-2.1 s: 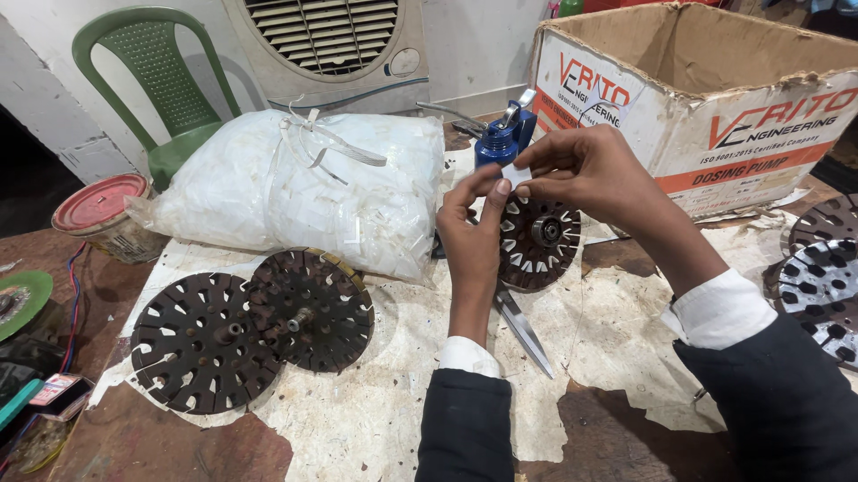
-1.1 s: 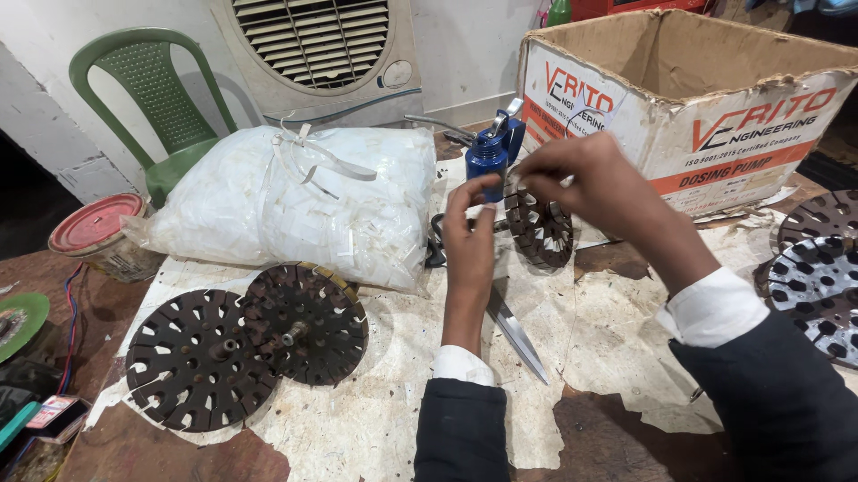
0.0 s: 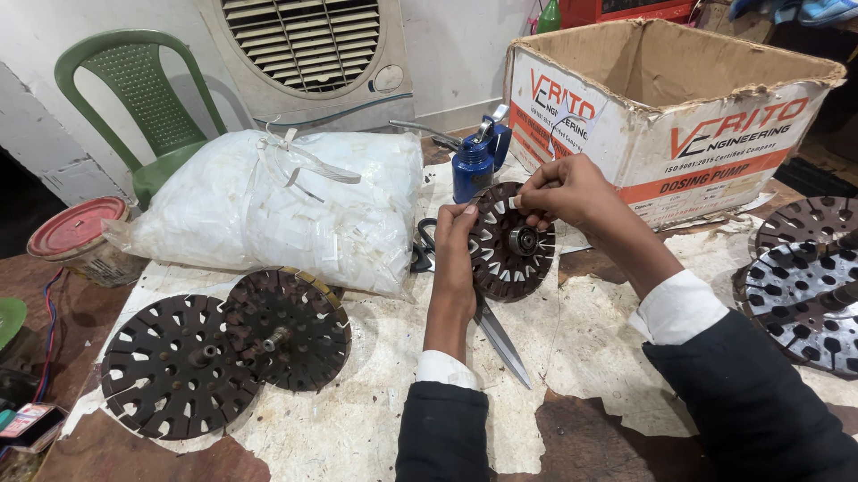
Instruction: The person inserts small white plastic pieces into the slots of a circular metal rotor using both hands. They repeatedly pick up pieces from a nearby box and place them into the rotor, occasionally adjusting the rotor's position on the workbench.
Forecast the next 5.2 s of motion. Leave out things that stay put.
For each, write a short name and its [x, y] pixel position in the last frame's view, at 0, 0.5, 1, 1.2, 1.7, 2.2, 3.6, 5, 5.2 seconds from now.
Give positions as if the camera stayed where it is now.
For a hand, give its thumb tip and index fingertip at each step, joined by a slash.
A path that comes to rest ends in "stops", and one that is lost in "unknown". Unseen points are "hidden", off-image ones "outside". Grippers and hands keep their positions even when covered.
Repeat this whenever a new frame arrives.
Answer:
round slotted metal rotor with white inserts: [513, 241] [505, 245] stops
small white plastic piece: [513, 204] [503, 209] [487, 215] [501, 209] [489, 213] [496, 209] [485, 221] hidden hidden
left hand: [469, 207]/[477, 213] [460, 214]/[464, 218] [450, 219]/[459, 221] [472, 206]/[461, 206] [464, 197]/[481, 213] [471, 195]/[487, 207] [451, 194]/[486, 204] [502, 213]/[476, 209] [498, 213]/[476, 210]
right hand: [521, 200]/[521, 202] [509, 201]/[514, 207] [498, 215]/[509, 210] [496, 219]/[510, 205] [498, 201]/[509, 206] [504, 200]/[519, 204] [494, 206]/[509, 208] [507, 206]/[497, 195] [505, 207]/[496, 198]

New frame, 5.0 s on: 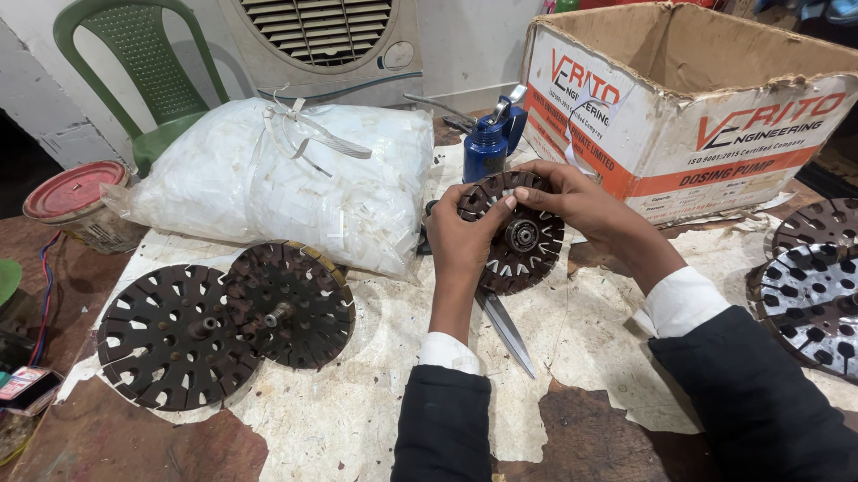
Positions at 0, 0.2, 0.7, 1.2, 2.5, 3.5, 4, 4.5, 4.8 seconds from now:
left hand: [513, 199]/[486, 194] [509, 199]/[485, 194] [467, 178]/[491, 198] [467, 178]/[492, 197] [468, 179]/[491, 196] [466, 184]/[491, 190] [468, 183]/[494, 194] stops
right hand: [518, 192]/[507, 181] [516, 193]/[507, 183] [514, 193]/[505, 184] [508, 188]/[508, 192] [525, 182]/[521, 192] [526, 182]/[507, 174] stops

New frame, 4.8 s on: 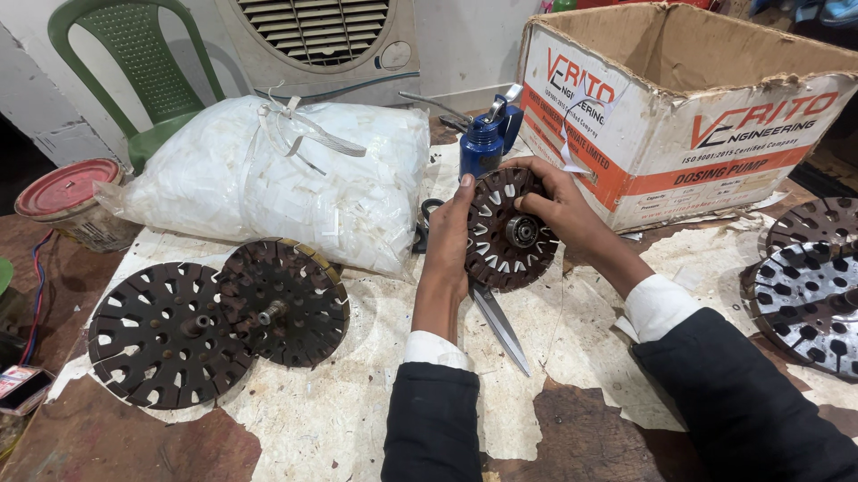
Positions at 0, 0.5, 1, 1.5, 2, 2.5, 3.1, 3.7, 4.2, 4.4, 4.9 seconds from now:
round slotted metal rotor with white inserts: [513, 229] [514, 229] [516, 228] [524, 247] [520, 252] [518, 252] [522, 221] [549, 207] stops
left hand: [466, 178]/[494, 190] [469, 181]/[494, 188] [468, 183]/[496, 188] [500, 219]/[508, 204] [499, 223]/[505, 205] [502, 222]/[507, 205] [435, 188]/[451, 200] [430, 244]/[432, 249] [453, 271]/[456, 253] [442, 271]/[439, 259] [445, 275]/[440, 260]
right hand: [520, 201]/[503, 170] [523, 203]/[503, 169] [513, 187]/[528, 177] [528, 205]/[536, 203] [518, 216]/[529, 210] [514, 208]/[511, 206] [529, 175]/[529, 177] [451, 255]/[442, 238] [464, 271]/[459, 263] [461, 272]/[459, 265] [462, 276]/[457, 249]

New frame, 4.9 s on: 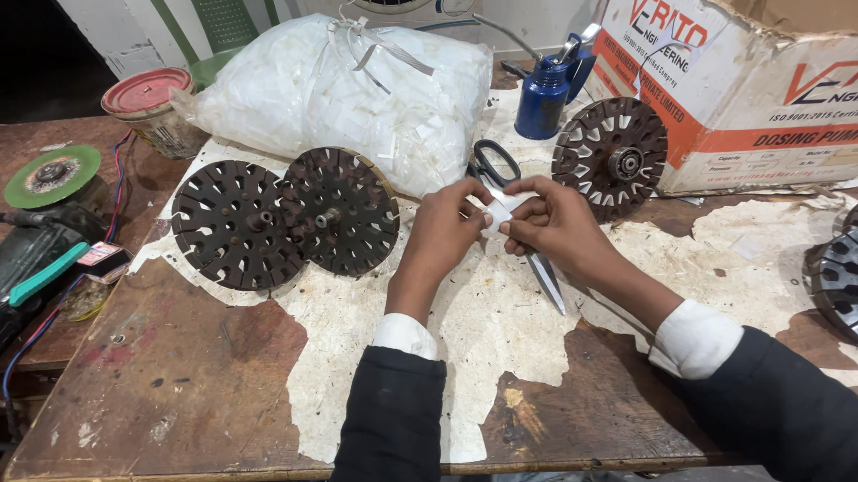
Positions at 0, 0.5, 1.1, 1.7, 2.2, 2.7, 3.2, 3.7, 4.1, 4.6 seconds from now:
small white plastic piece: [499, 212] [492, 229] [496, 225] [497, 238] [502, 239] [502, 240] [504, 236] hidden hidden hidden
left hand: [488, 220]/[486, 206] [488, 221]/[479, 211] [491, 225]/[488, 209] [491, 240]/[490, 230] [494, 239]/[491, 231] [494, 239]/[494, 237] [496, 231]/[494, 229] [494, 230]/[491, 228] [495, 230]/[486, 221] [512, 238]/[487, 215]
right hand: [506, 224]/[504, 197] [503, 248]/[502, 229] [507, 235]/[504, 222] [510, 242]/[506, 231] [514, 245]/[508, 234] [512, 245]/[508, 232] [514, 238]/[510, 224] [508, 238]/[512, 227] [515, 239]/[520, 231] [522, 240]/[528, 236]

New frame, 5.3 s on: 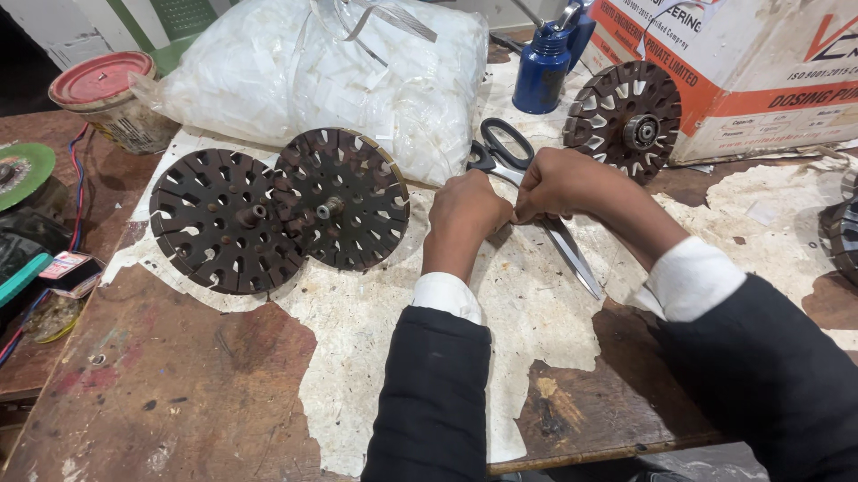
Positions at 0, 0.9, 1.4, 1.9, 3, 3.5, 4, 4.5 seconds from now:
left hand: [513, 215]/[482, 194] [501, 217]/[480, 200] [505, 216]/[478, 196] [499, 203]/[475, 186] [489, 203]/[471, 189] [501, 215]/[492, 184] [506, 212]/[485, 197] [510, 209]/[486, 184]
right hand: [521, 221]/[526, 217] [515, 217]/[522, 216] [516, 217]/[523, 219] [510, 217]/[521, 219] [512, 218]/[520, 219] [520, 214]/[529, 216] [536, 207]/[554, 188] [514, 203]/[544, 202]

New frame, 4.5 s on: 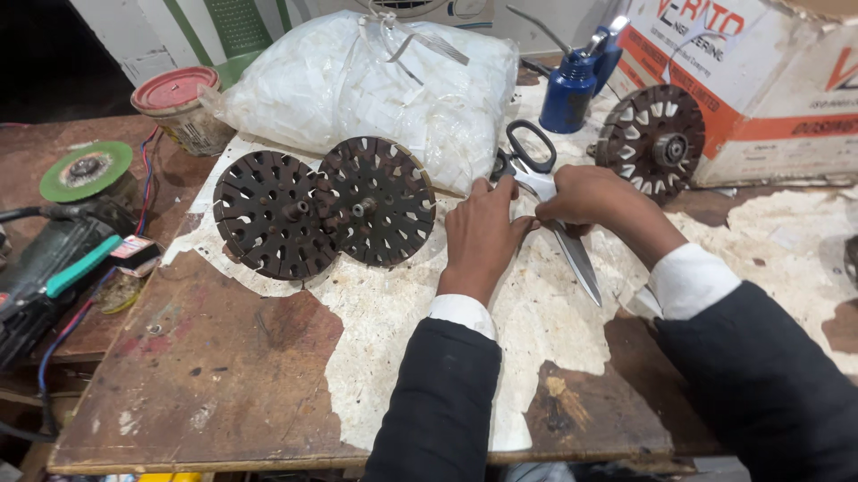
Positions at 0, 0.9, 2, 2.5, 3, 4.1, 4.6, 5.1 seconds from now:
black-handled scissors: [547, 193] [584, 197] [591, 212] [599, 209] [574, 224] [580, 228] [590, 200] [576, 226]
left hand: [533, 223]/[510, 198] [507, 243]/[501, 210] [510, 242]/[511, 214] [512, 247]/[511, 218] [514, 239]/[513, 215] [513, 239]/[518, 220] [517, 240]/[523, 232] [518, 238]/[524, 234]
right hand: [537, 218]/[567, 219] [578, 214]/[597, 216] [583, 226]/[602, 231] [582, 231]/[598, 235] [576, 230]/[593, 234] [568, 238]/[593, 250] [572, 198]/[583, 204] [568, 209]/[584, 218]

